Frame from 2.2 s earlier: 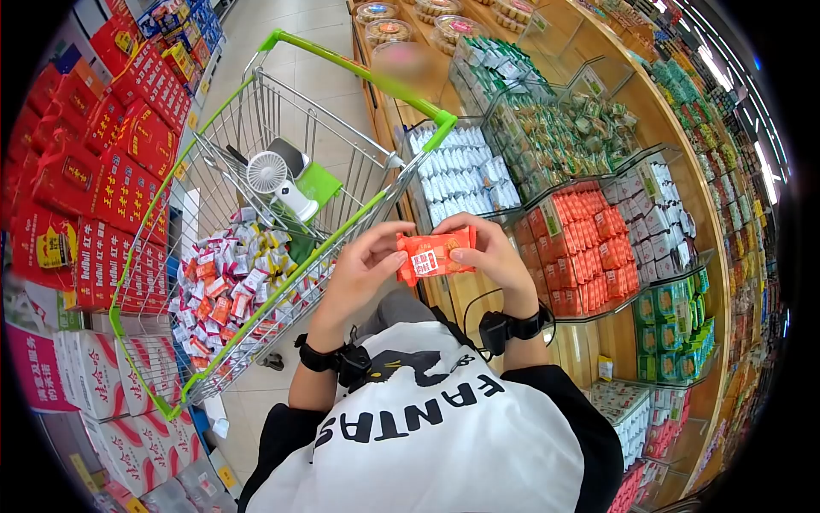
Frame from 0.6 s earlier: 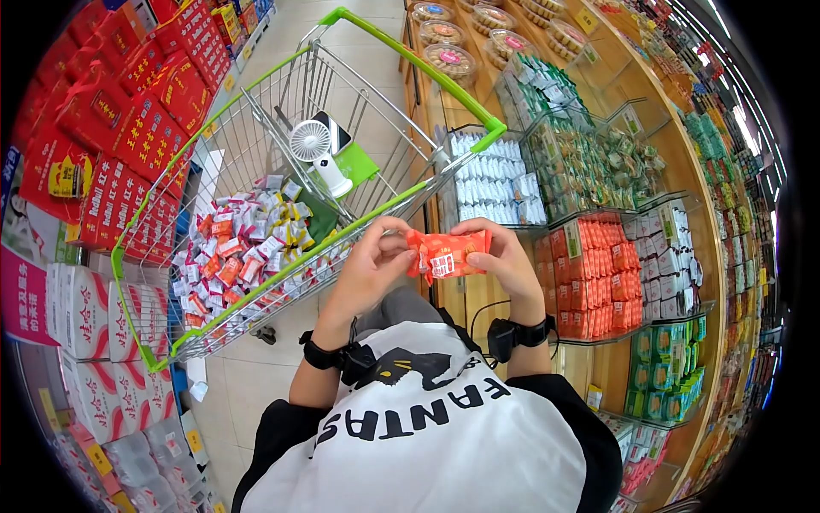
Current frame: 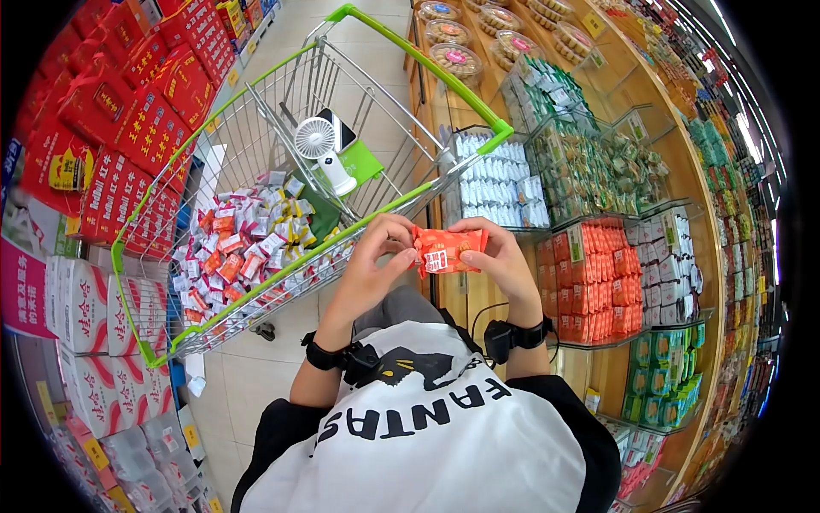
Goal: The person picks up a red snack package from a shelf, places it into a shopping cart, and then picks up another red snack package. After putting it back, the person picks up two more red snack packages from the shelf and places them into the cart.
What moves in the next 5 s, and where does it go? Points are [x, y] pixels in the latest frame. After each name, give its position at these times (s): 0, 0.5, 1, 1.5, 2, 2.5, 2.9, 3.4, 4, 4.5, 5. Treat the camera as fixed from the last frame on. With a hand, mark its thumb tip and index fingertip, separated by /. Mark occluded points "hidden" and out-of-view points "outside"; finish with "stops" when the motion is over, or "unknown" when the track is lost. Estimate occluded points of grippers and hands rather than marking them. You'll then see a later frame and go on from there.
red snack package: [450, 250] [444, 248] [444, 245] [426, 242] [332, 249] [262, 276] [240, 283] [198, 275] [197, 283] hidden hidden
left hand: [414, 249]/[406, 243] [409, 249]/[411, 241] [407, 241]/[411, 231] [385, 243]/[391, 229] [305, 252]/[303, 244] [249, 284]/[240, 279] [224, 287]/[223, 287] [179, 281]/[174, 279] [187, 291]/[179, 288] [193, 296]/[195, 288] [270, 250]/[272, 241]
right hand: [461, 253]/[455, 227] [455, 254]/[450, 226] [455, 253]/[450, 225] [437, 247]/[432, 219] [340, 253]/[339, 227] [272, 257]/[280, 239] [242, 266]/[252, 265] [207, 269]/[213, 270] [218, 283]/[217, 280] [235, 272]/[231, 274] [278, 249]/[269, 247]

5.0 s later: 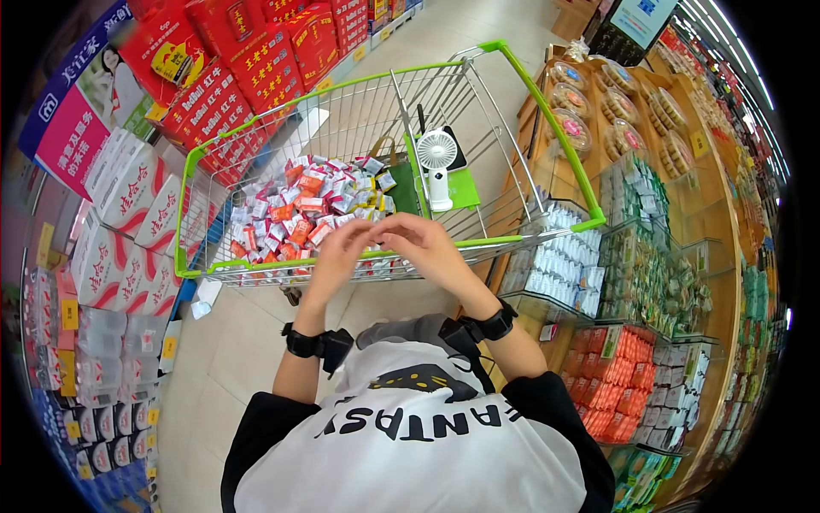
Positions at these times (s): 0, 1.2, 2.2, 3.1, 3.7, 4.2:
left hand: [369, 231]/[373, 224] [589, 324]/[589, 329] [585, 381]/[584, 386] [544, 343]/[550, 348] [554, 336]/[562, 341] [565, 342]/[570, 347]
right hand: [385, 236]/[376, 229] [655, 329]/[656, 321] [624, 418]/[632, 415] stops

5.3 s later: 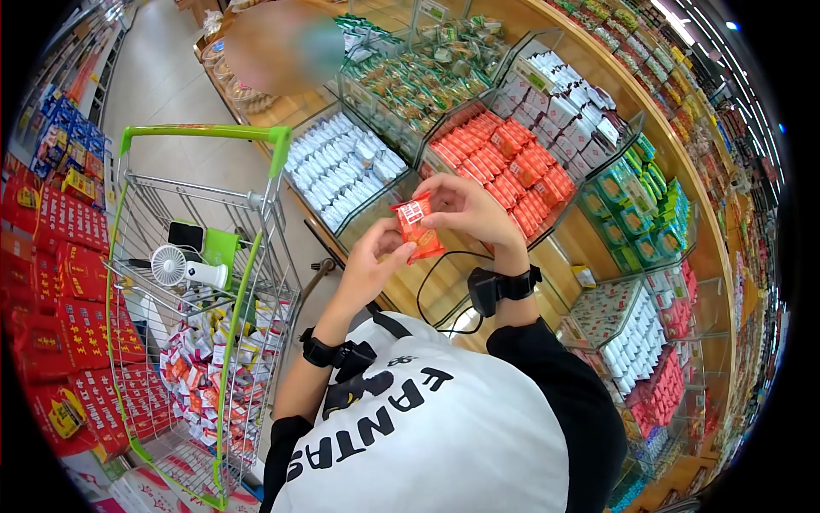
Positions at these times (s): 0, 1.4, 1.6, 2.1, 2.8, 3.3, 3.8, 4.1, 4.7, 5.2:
red snack package: [418, 227] [362, 209] [362, 212] [340, 221] [337, 225] [332, 222] [326, 219] [322, 221] [316, 225] [315, 225]
red snack package: hidden [509, 145] [458, 156] [383, 199] [376, 208] [360, 220] [351, 223] [348, 225] [339, 231] [336, 230]
left hand: [412, 243]/[408, 223] [364, 227]/[356, 205] [364, 229]/[356, 207] [342, 239]/[335, 220] [342, 243]/[336, 227] [345, 245]/[338, 229] [345, 243]/[331, 227] [344, 247]/[328, 229] [339, 250]/[322, 234] [336, 251]/[319, 225]
right hand: [424, 218]/[419, 193] [511, 152]/[517, 149] [465, 153]/[460, 145] [391, 192]/[381, 185] [382, 202]/[372, 191] [370, 216]/[357, 200] [362, 221]/[350, 198] [358, 224]/[346, 200] [349, 230]/[338, 204] [348, 230]/[340, 203]

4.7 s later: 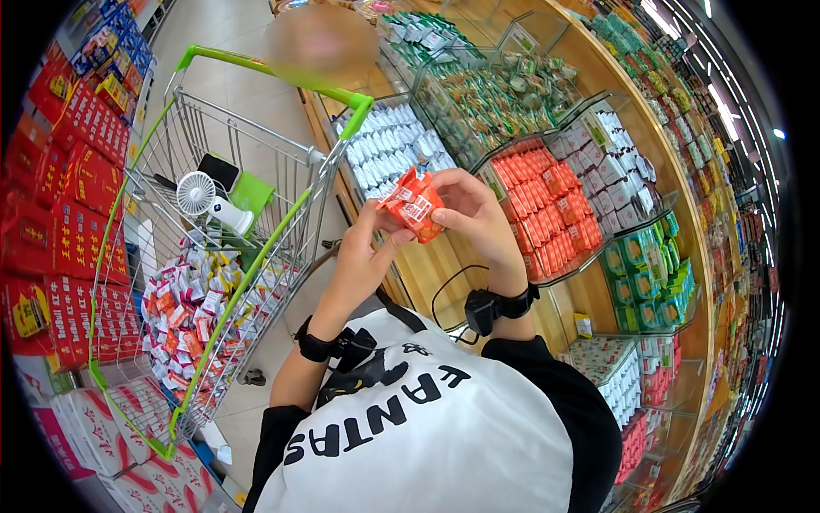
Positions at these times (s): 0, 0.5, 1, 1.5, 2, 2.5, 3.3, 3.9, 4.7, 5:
red snack package: [400, 198] [400, 196] [395, 193] [387, 189] [329, 212] [247, 300] [200, 360] [146, 367] [191, 376] [207, 379]
red snack package: [420, 210] [419, 207] [406, 199] [389, 192] [308, 217] [184, 331] [133, 422] [98, 431] [135, 426] [153, 427]
left hand: [413, 228]/[398, 208] [413, 228]/[400, 199] [414, 225]/[396, 187] [396, 218]/[382, 186] [332, 241]/[316, 201] [264, 318]/[243, 292] [204, 367]/[197, 363] [147, 375]/[145, 373] [188, 381]/[196, 381] [202, 385]/[209, 382]
right hand: [435, 212]/[429, 185] [434, 211]/[431, 184] [423, 206]/[424, 182] [410, 202]/[411, 178] [351, 229]/[350, 195] [271, 304]/[256, 280] [199, 354]/[198, 340] [146, 362]/[147, 352] [188, 369]/[185, 359] [203, 373]/[198, 361]

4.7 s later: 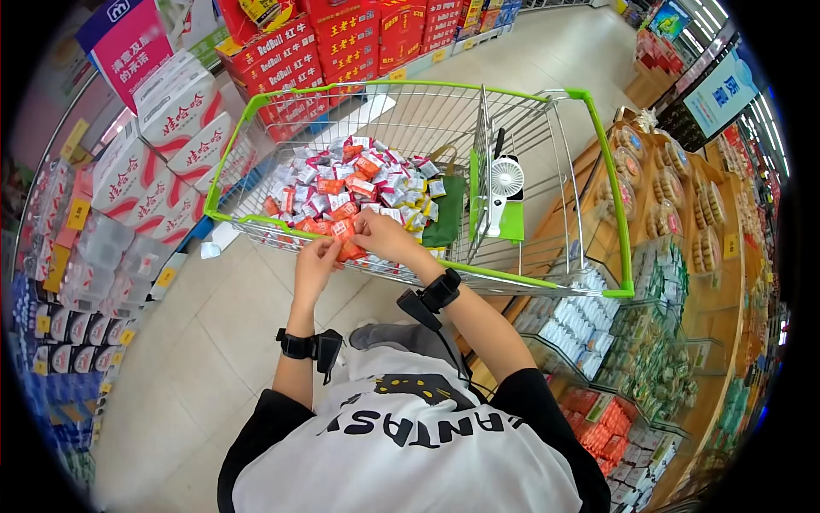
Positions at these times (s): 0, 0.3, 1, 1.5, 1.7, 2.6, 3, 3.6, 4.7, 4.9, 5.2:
red snack package: [347, 239] [346, 257] [342, 219] [342, 219] [342, 219] hidden hidden hidden hidden hidden hidden
left hand: [338, 238]/[339, 245] [339, 254]/[341, 258] [312, 240]/[320, 237] [345, 241]/[354, 238] [386, 255]/[393, 251] [541, 317]/[545, 320] [577, 355]/[578, 360] [584, 395]/[582, 400] [574, 394]/[573, 398] stops
right hand: [353, 236]/[361, 228] [354, 252]/[362, 242] [370, 222]/[367, 205] [393, 252]/[389, 239] [431, 279]/[424, 266] [591, 330]/[592, 317] [627, 388]/[632, 380] [614, 458]/[618, 459] [586, 485]/[584, 488] [593, 481]/[591, 485] [594, 470]/[597, 471]

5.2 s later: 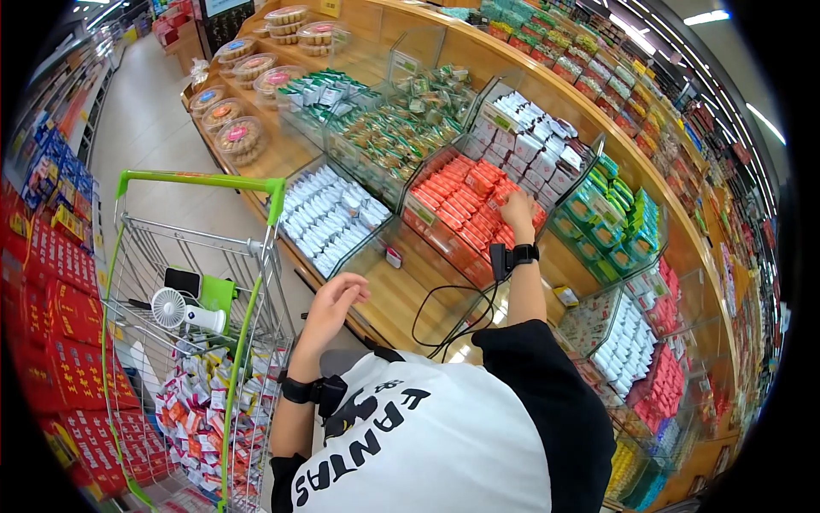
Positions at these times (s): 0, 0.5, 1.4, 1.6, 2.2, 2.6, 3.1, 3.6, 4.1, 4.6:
pair of red snack packages: hidden hidden [505, 193] [509, 183] [429, 176] [327, 255] [307, 291] [279, 319] [266, 330] [264, 328]
right hand: [503, 205]/[506, 200] [494, 203]/[503, 199] [494, 197]/[512, 191] [500, 183]/[520, 180] [429, 179]/[435, 164] [332, 258]/[325, 233] [316, 296]/[301, 272] [297, 318]/[284, 298] [279, 325]/[276, 308] [283, 338]/[274, 315]

